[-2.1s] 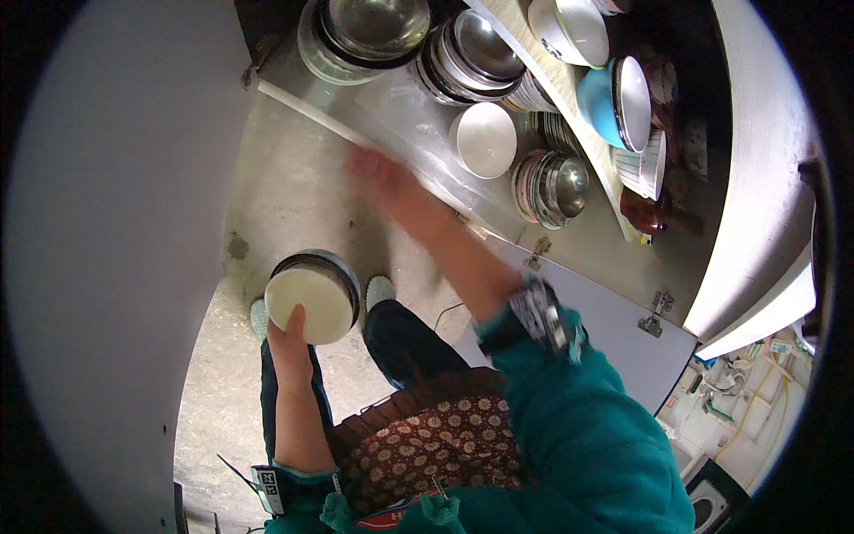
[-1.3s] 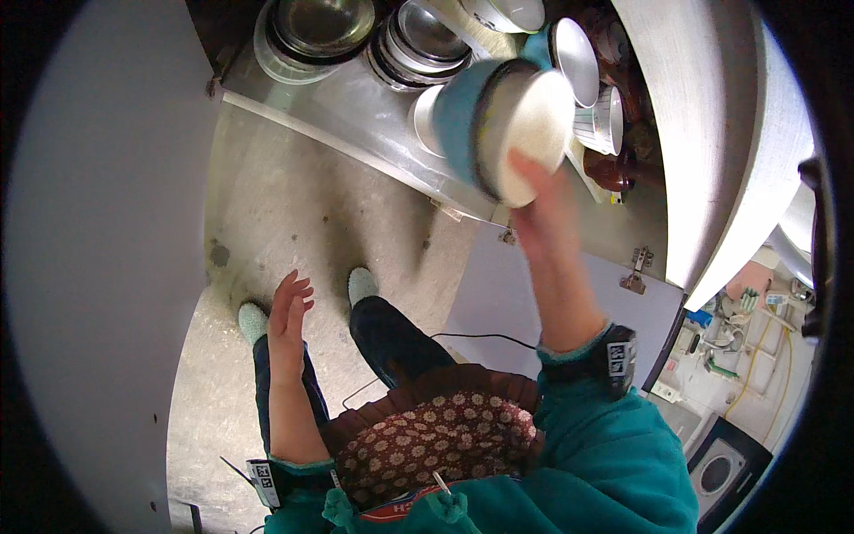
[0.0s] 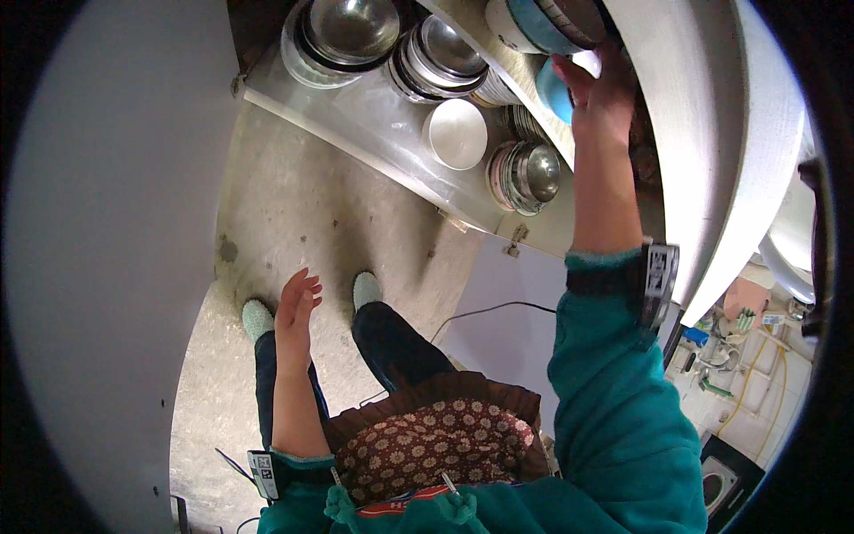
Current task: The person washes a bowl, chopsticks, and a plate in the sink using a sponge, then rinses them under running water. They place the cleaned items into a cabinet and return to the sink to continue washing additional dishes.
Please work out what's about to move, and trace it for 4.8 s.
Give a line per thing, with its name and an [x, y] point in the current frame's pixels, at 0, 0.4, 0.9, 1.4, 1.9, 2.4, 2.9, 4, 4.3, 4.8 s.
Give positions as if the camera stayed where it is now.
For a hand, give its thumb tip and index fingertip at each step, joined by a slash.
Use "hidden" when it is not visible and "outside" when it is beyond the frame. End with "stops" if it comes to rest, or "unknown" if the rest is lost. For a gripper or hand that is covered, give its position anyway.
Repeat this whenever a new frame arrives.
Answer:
white bowl: [455, 133] [455, 133] [450, 139] [467, 185] [376, 265] [375, 287] [502, 152] [512, 73] stops
stack of steel bowls: [348, 29] [348, 29] [348, 29] [348, 29] [348, 29] [348, 29] hidden hidden hidden [339, 73]
left hand: [308, 292]/[307, 271] [310, 298]/[307, 278] [316, 308]/[312, 290] [322, 308]/[319, 290] [306, 311]/[301, 285] [309, 315]/[314, 294] [306, 309]/[309, 293] [310, 289]/[313, 277] [306, 291]/[309, 279] [301, 294]/[304, 281]
right hand: [602, 51]/[595, 39] [454, 173]/[448, 180] [454, 168]/[453, 164] [468, 200]/[455, 189] [406, 257]/[398, 245] [374, 296]/[360, 292] [502, 182]/[504, 176] [524, 87]/[516, 83] [384, 66]/[378, 68] [363, 44]/[355, 50]

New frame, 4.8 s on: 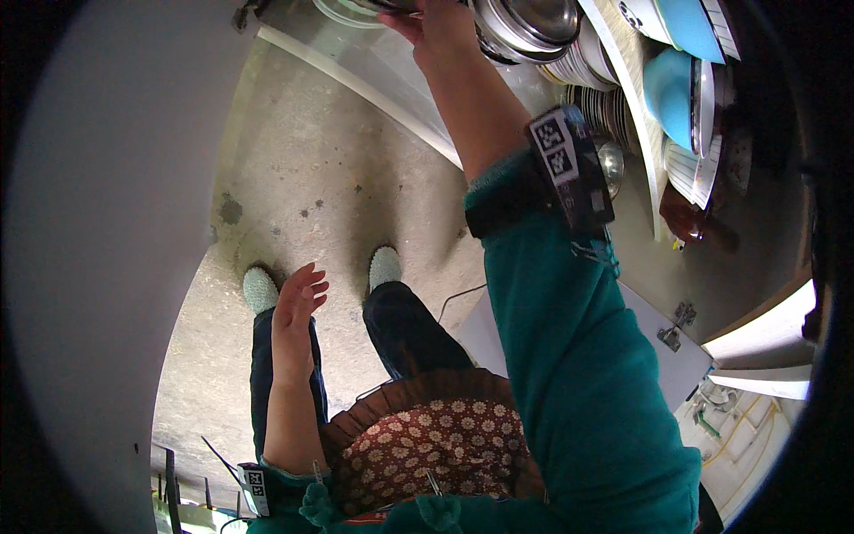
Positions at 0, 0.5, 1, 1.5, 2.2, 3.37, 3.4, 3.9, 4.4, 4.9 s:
stack of steel bowls: [387, 5] [454, 40] [457, 82] [416, 83] [536, 111] stops
small steel bowl: [610, 167] [610, 167] [610, 167] [610, 167] [610, 167] [558, 112] [558, 113] [396, 206] [433, 186] [556, 115]
left hand: [307, 287]/[313, 267] [319, 290]/[324, 270] [319, 290]/[325, 271] [319, 290]/[326, 271] [327, 291]/[331, 274] [323, 294]/[329, 277] [322, 295]/[329, 278] [313, 296]/[321, 280] stops
right hand: outside [467, 59]/[457, 48] [468, 138]/[462, 116] [440, 141]/[435, 117] [525, 146]/[516, 143] [534, 146]/[544, 141] [535, 148]/[545, 143] [448, 231]/[432, 219] [443, 219]/[440, 208] [532, 142]/[542, 128]

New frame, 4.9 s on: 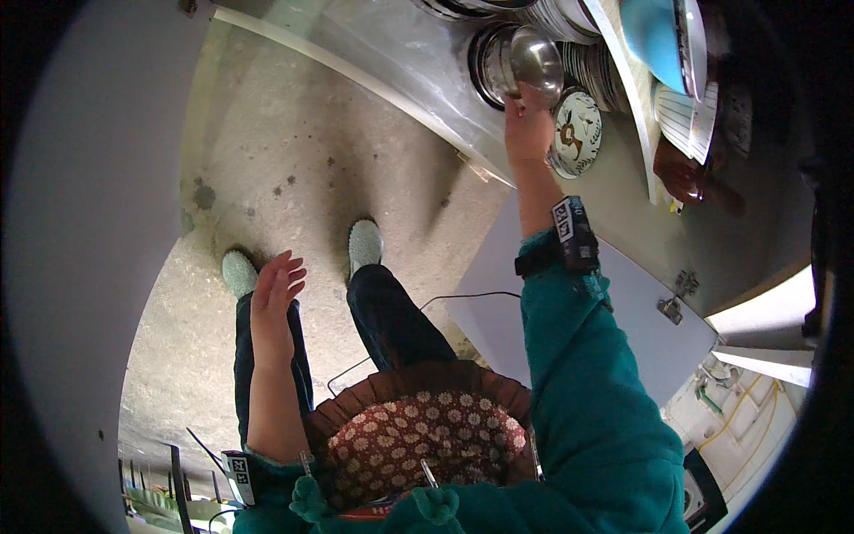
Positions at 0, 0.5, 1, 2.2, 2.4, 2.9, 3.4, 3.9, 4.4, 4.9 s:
stack of plates with rabbit pattern on top: hidden hidden hidden [616, 416] [616, 416] [608, 414] [610, 424] [626, 436] [654, 408] [662, 397]
left hand: [280, 272]/[290, 256] [311, 381]/[310, 356] [384, 486]/[394, 460] [541, 387]/[560, 374] [471, 343]/[485, 320] [572, 385]/[587, 368] [619, 410]/[619, 397] [625, 425]/[633, 409] [653, 398]/[656, 380] [656, 383]/[656, 374]
right hand: [508, 99]/[519, 84] [446, 350]/[438, 340] [529, 473]/[528, 465] [602, 433]/[587, 423] [604, 423]/[592, 414] [589, 417]/[586, 415] [583, 430]/[579, 423] [597, 445]/[595, 436] [643, 420]/[645, 415] [651, 414]/[667, 413]

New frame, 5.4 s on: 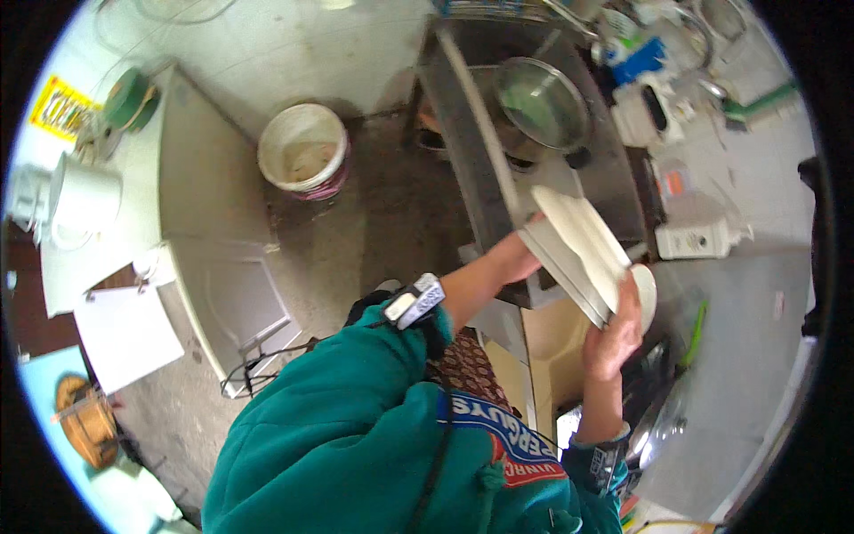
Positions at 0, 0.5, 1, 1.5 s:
stack of plates with rabbit pattern on top: [576, 256] [537, 280] [347, 384] [198, 474]
left hand: [556, 219]/[574, 214] [496, 237]/[503, 199] [300, 348]/[305, 304] [190, 451]/[190, 431]
right hand: [607, 302]/[622, 279] [568, 328]/[600, 319] [400, 425]/[392, 420] [219, 480]/[199, 485]

